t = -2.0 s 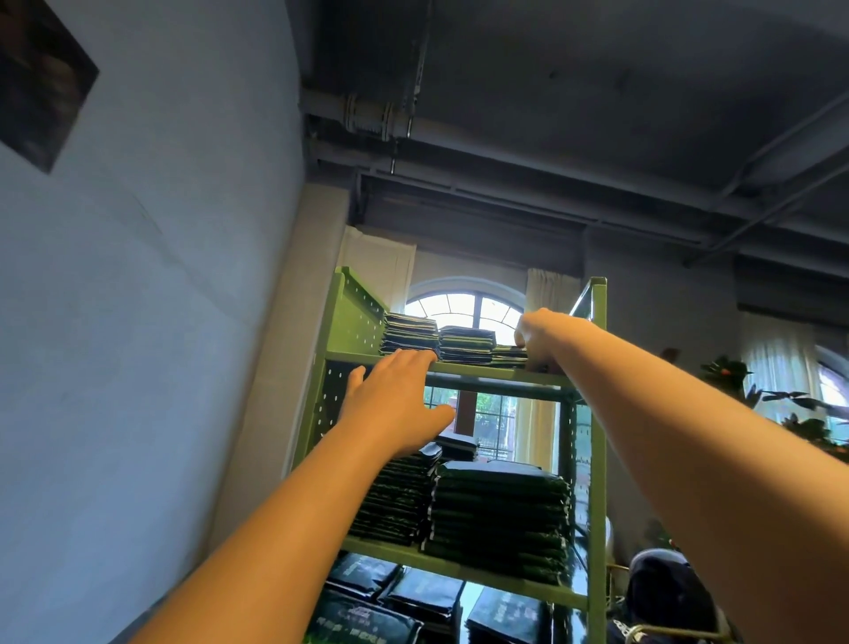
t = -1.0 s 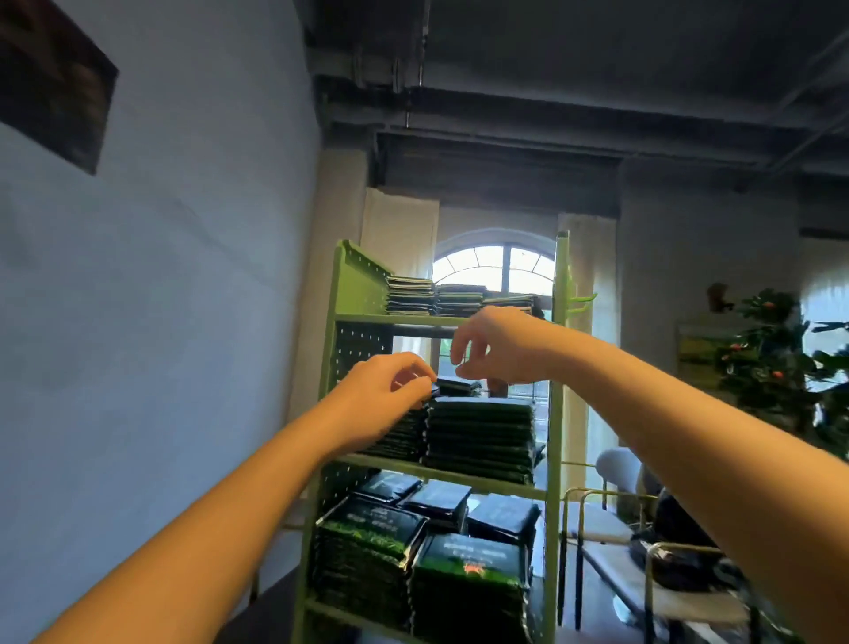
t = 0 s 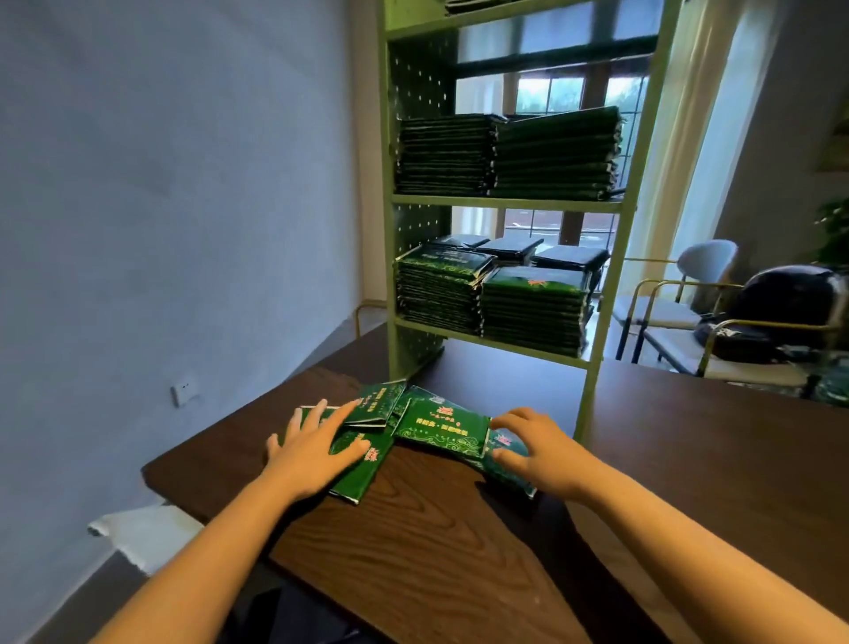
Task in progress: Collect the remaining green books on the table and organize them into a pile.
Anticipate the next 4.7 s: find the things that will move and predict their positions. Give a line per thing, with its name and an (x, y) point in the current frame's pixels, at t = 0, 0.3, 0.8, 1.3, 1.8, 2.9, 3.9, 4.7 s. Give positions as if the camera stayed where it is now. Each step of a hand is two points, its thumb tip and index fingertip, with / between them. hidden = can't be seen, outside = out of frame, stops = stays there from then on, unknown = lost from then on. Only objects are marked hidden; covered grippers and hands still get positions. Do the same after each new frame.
stack of green books: hidden hidden (490, 437) (490, 437) (546, 489) (557, 529) (431, 482) (467, 573)
green book packet: (443, 425) (440, 422) (490, 490) (615, 476) (630, 466) (617, 532) hidden hidden
green book packet: (508, 461) (508, 461) (508, 461) (508, 461) (508, 461) (508, 461) (620, 545) (532, 541)
left hand: (371, 439)/(356, 398) (388, 453)/(377, 418) (468, 527)/(450, 465) (520, 508)/(507, 507) (528, 487)/(511, 484) (562, 481)/(572, 486) (422, 471)/(441, 481) (485, 514)/(506, 519)
right hand: (488, 448)/(484, 422) (457, 427)/(461, 411) (504, 517)/(507, 459) (610, 480)/(634, 485) (635, 470)/(643, 426) (624, 478)/(624, 453) (668, 551)/(661, 498) (579, 497)/(580, 452)

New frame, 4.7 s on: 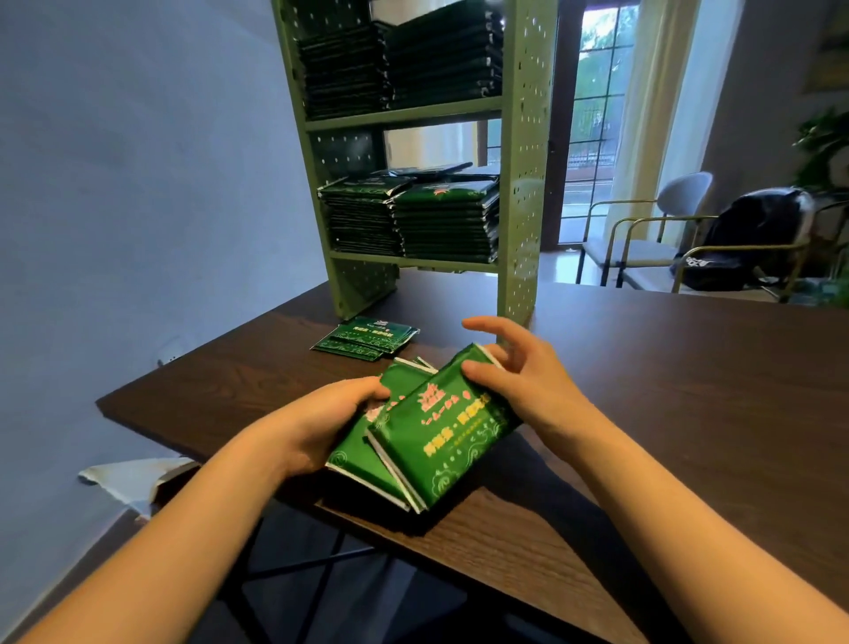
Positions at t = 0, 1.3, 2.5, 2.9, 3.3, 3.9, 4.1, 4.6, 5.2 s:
stack of green books: (371, 445) (316, 396) (311, 394) (312, 395) (302, 395) (314, 422) (316, 415) (276, 345) (268, 328)
green book packet: (403, 383) (403, 383) (407, 385) (408, 397) (408, 388) (379, 372) (354, 383) hidden hidden
left hand: (390, 398)/(410, 401) (304, 375)/(325, 373) (298, 374)/(327, 370) (296, 374)/(324, 372) (289, 376)/(321, 373) (321, 379)/(348, 394) (318, 352)/(351, 372) (273, 325)/(286, 332) (258, 310)/(278, 314)
right hand: (460, 366)/(458, 326) (432, 468)/(426, 409) (396, 377)/(434, 380) (396, 395)/(424, 382) (406, 382)/(422, 362) (384, 346)/(364, 335) (351, 351)/(336, 336) (364, 310)/(362, 308) (385, 328)/(396, 311)

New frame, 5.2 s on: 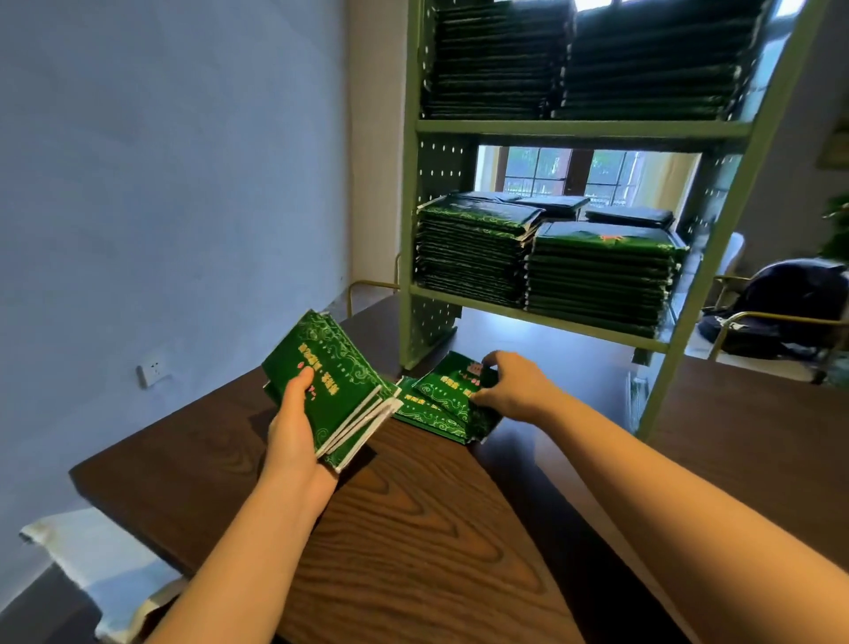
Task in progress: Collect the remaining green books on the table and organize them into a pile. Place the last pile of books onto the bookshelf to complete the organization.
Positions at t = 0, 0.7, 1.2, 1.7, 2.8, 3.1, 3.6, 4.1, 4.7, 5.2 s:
stack of green books: (332, 385) (334, 398) (390, 438) (555, 554) (642, 572) (655, 587) (612, 538) (576, 409) (599, 80) outside
pair of green book packets: (451, 397) (442, 414) (567, 444) outside hidden hidden hidden hidden hidden hidden
left hand: (323, 361)/(344, 365) (327, 373)/(351, 380) (394, 408)/(397, 405) (555, 467)/(543, 459) (723, 635)/(596, 459) outside/(597, 487) (677, 521)/(629, 479) (683, 376)/(641, 373) (606, 27)/(586, 122) outside/(499, 14)
right hand: (472, 394)/(482, 370) (442, 407)/(452, 373) (557, 404)/(603, 319) (605, 515)/(597, 351) (708, 460)/(621, 464) (750, 503)/(633, 471) (643, 500)/(619, 431) (634, 339)/(599, 317) (648, 67)/(634, 89) (558, 126)/outside

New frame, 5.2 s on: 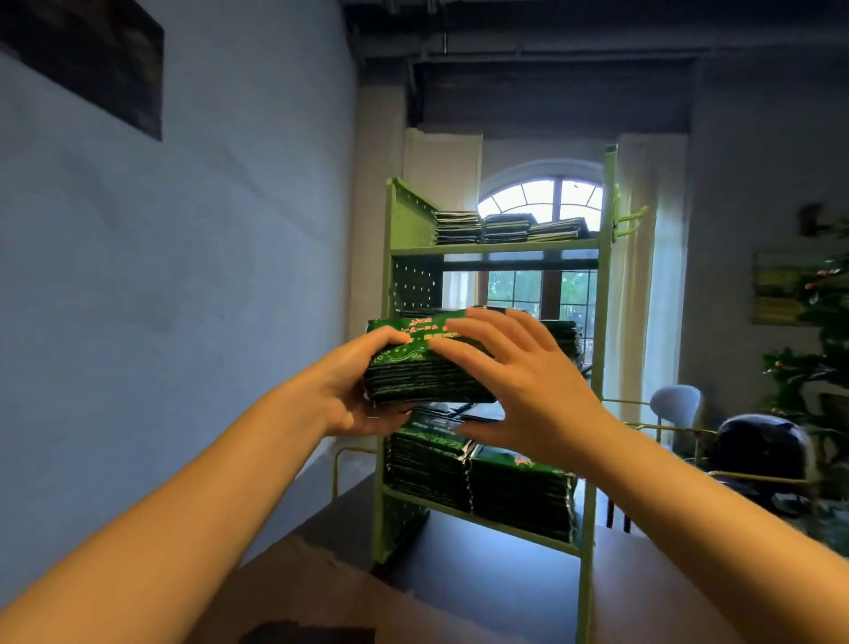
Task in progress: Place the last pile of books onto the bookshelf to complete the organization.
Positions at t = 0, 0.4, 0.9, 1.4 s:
stack of green books: (431, 359) (419, 301) (438, 195) (439, 223)
left hand: (419, 342)/(419, 369) (416, 281)/(417, 309) (413, 173)/(438, 204) (408, 217)/(405, 207)
right hand: (454, 428)/(434, 337) (444, 328)/(426, 270) (460, 224)/(453, 172) (448, 229)/(443, 200)

